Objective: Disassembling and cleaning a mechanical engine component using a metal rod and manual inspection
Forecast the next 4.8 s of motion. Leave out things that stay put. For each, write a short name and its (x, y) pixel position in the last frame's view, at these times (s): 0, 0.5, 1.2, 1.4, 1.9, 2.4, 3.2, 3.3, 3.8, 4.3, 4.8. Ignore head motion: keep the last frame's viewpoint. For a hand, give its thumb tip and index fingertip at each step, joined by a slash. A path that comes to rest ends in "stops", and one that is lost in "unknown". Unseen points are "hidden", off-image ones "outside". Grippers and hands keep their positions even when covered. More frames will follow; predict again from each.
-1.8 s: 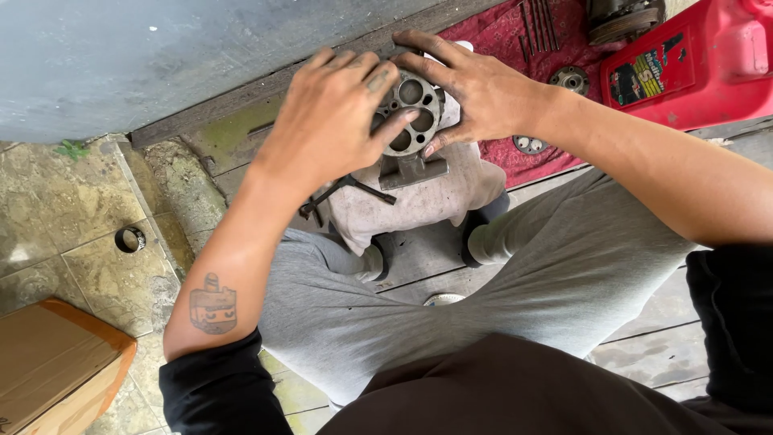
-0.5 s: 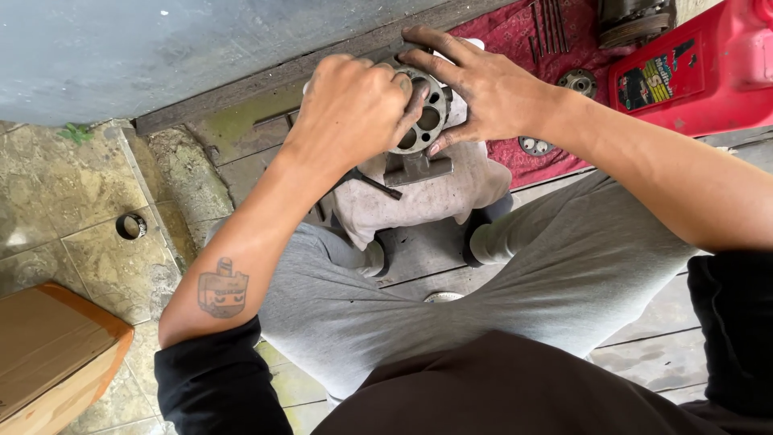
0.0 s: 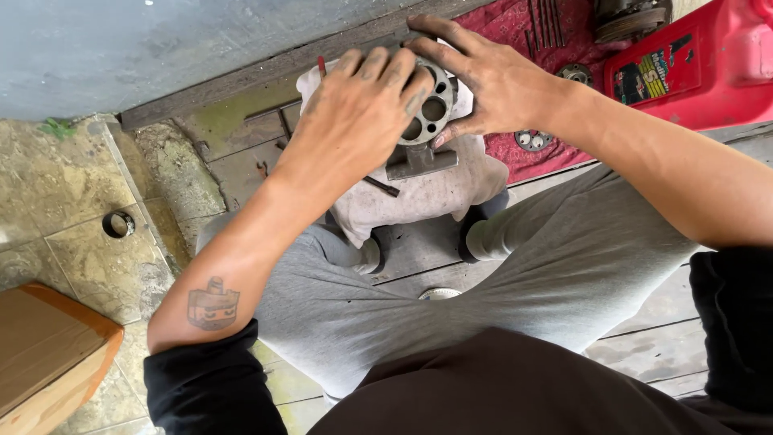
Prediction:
metal compressor cylinder block with round bores: (418, 106) (412, 108) (415, 109) (415, 109) (419, 113) (411, 107) (403, 116) (407, 113) (407, 109) stops
left hand: (390, 91)/(404, 67) (412, 105)/(404, 68) (415, 109)/(405, 75) (403, 107)/(413, 79) (424, 92)/(404, 83) (402, 167)/(393, 24) (394, 169)/(400, 28) (395, 170)/(400, 30) (398, 166)/(393, 25) stops
right hand: (441, 150)/(413, 41) (437, 152)/(410, 46) (439, 156)/(411, 45) (441, 156)/(412, 46) (437, 157)/(412, 50) (447, 150)/(412, 35) (451, 98)/(412, 106) (457, 94)/(413, 99) (415, 100)/(426, 80) (448, 85)/(428, 79) (451, 73)/(423, 76)

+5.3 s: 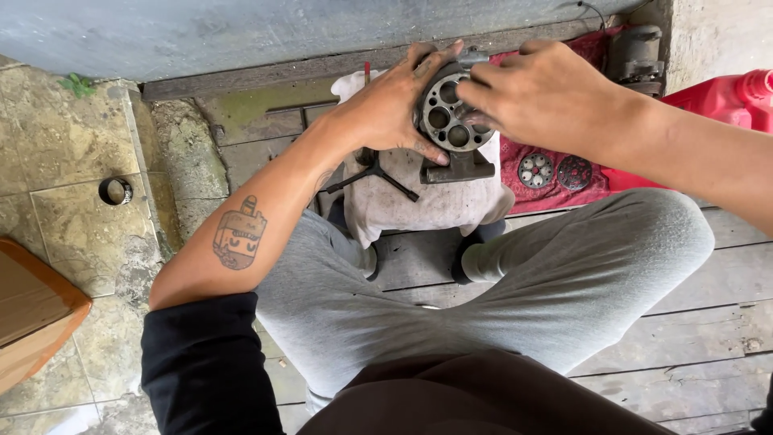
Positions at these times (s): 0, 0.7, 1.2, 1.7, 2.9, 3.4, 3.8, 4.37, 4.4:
right hand: (488, 96)/(489, 85) (495, 90)/(487, 88) (504, 94)/(478, 86) (488, 95)/(483, 95) (504, 93)/(479, 91) (473, 87)/(498, 58) (486, 120)/(468, 97) (488, 96)/(498, 94) (476, 98)/(501, 97)

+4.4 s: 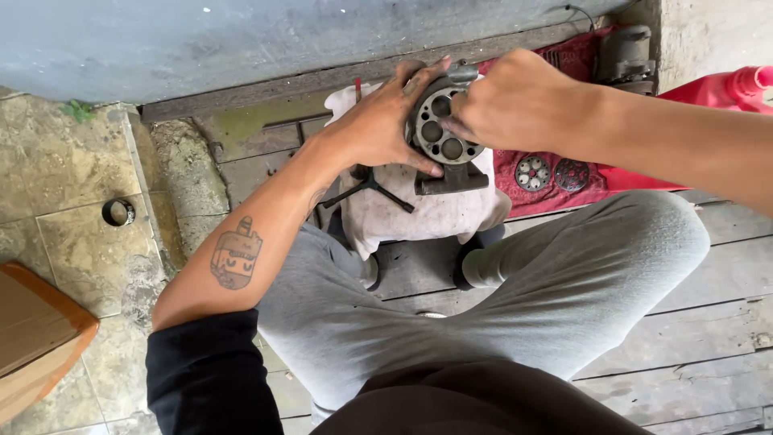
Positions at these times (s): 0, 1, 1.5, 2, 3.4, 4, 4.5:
left hand: (433, 179)/(443, 56) (434, 178)/(444, 58) (430, 174)/(439, 51) (433, 162)/(439, 59) (414, 119)/(445, 59) (434, 89)/(444, 52) (444, 99)/(444, 74)
right hand: (463, 109)/(488, 107) (477, 121)/(468, 109) (450, 114)/(468, 95) (464, 134)/(451, 117) (464, 139)/(462, 122) (473, 126)/(447, 111) (456, 141)/(497, 129)

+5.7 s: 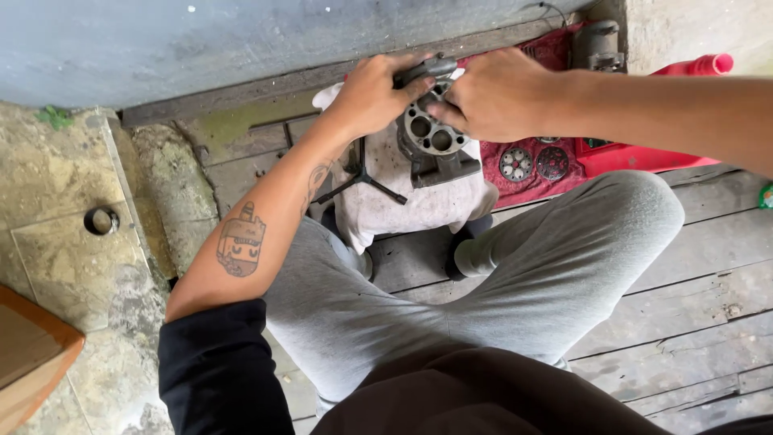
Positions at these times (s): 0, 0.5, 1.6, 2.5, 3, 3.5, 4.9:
metal compressor cylinder block with round bores: (438, 123) (439, 117) (433, 105) (436, 111) (425, 115) (427, 127) (429, 130)
round perforated metal valve plate: (516, 163) (516, 163) (516, 163) (515, 164) (535, 126) (579, 43) (537, 70)
left hand: (427, 81)/(430, 58) (424, 81)/(432, 47) (419, 67)/(426, 37) (417, 80)/(423, 51) (411, 80)/(407, 50) (423, 85)/(424, 63) (420, 85)/(415, 58)
right hand: (435, 114)/(489, 115) (575, 66)/(585, 62) (511, 175)/(517, 138) (505, 180)/(522, 138) (514, 157)/(524, 140) (598, 47)/(597, 27) (558, 24)/(536, 31)

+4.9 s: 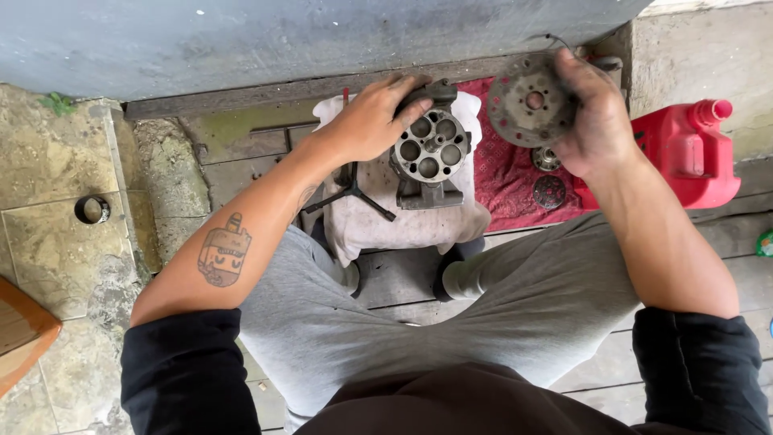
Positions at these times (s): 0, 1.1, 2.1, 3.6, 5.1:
metal compressor cylinder block with round bores: (431, 146) (439, 137) (432, 124) (450, 137) (450, 137)
round perforated metal valve plate: (533, 100) (494, 104) (502, 81) (538, 70) (511, 60)
left hand: (426, 102)/(424, 75) (425, 86)/(437, 79) (428, 87)/(398, 45) (373, 64)/(355, 44) (350, 126)/(344, 112)
right hand: (564, 55)/(542, 60) (458, 143)/(498, 91) (446, 134)/(504, 69) (521, 91)/(543, 57) (528, 72)/(548, 19)

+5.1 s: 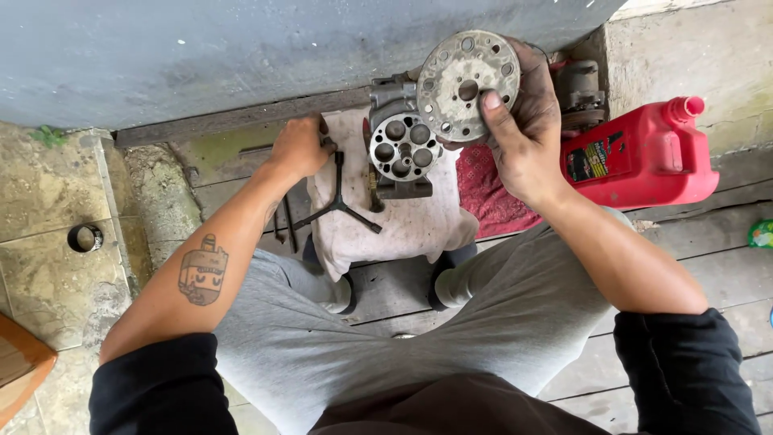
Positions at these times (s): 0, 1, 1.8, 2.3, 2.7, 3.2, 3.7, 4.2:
round perforated metal valve plate: (467, 87) (463, 89) (461, 100) (451, 113) (456, 104) (456, 95) (459, 111) (447, 113)
left hand: (330, 149)/(323, 135) (453, 74)/(434, 30) (438, 82)/(438, 65) (427, 97)/(430, 81) (416, 96)/(420, 83) (427, 88)/(417, 75) (428, 100)/(421, 94) (443, 90)/(430, 89)
right hand: (484, 98)/(499, 46) (479, 97)/(497, 44) (473, 101)/(474, 54) (465, 107)/(459, 66) (474, 102)/(469, 63) (473, 98)/(468, 59) (477, 102)/(473, 62) (461, 108)/(455, 68)

